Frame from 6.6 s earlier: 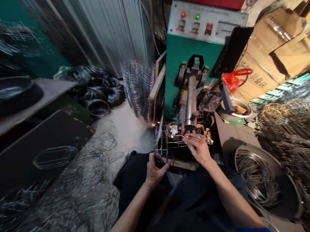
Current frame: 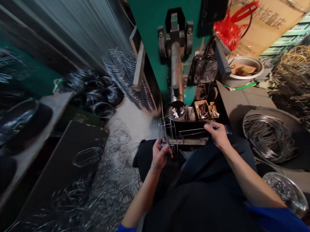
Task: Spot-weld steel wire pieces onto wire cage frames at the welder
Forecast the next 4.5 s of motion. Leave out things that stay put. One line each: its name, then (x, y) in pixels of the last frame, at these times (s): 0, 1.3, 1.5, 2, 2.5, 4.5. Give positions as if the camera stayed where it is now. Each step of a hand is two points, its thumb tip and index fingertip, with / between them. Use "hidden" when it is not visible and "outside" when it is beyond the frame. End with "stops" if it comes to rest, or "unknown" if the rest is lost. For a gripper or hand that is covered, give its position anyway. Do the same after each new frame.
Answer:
wire cage frame: (168, 135) (169, 121) (170, 120) (170, 119) (170, 119) (171, 126)
bent steel wire piece: (193, 131) (185, 118) (186, 117) (187, 116) (187, 116) (191, 127)
left hand: (168, 144)/(165, 142) (172, 125)/(167, 126) (173, 123)/(168, 125) (173, 122)/(169, 123) (174, 121)/(169, 122) (175, 133)/(168, 130)
right hand: (204, 125)/(215, 132) (198, 113)/(207, 118) (198, 111)/(208, 117) (199, 110)/(209, 115) (200, 109)/(209, 115) (309, 123)/(296, 126)

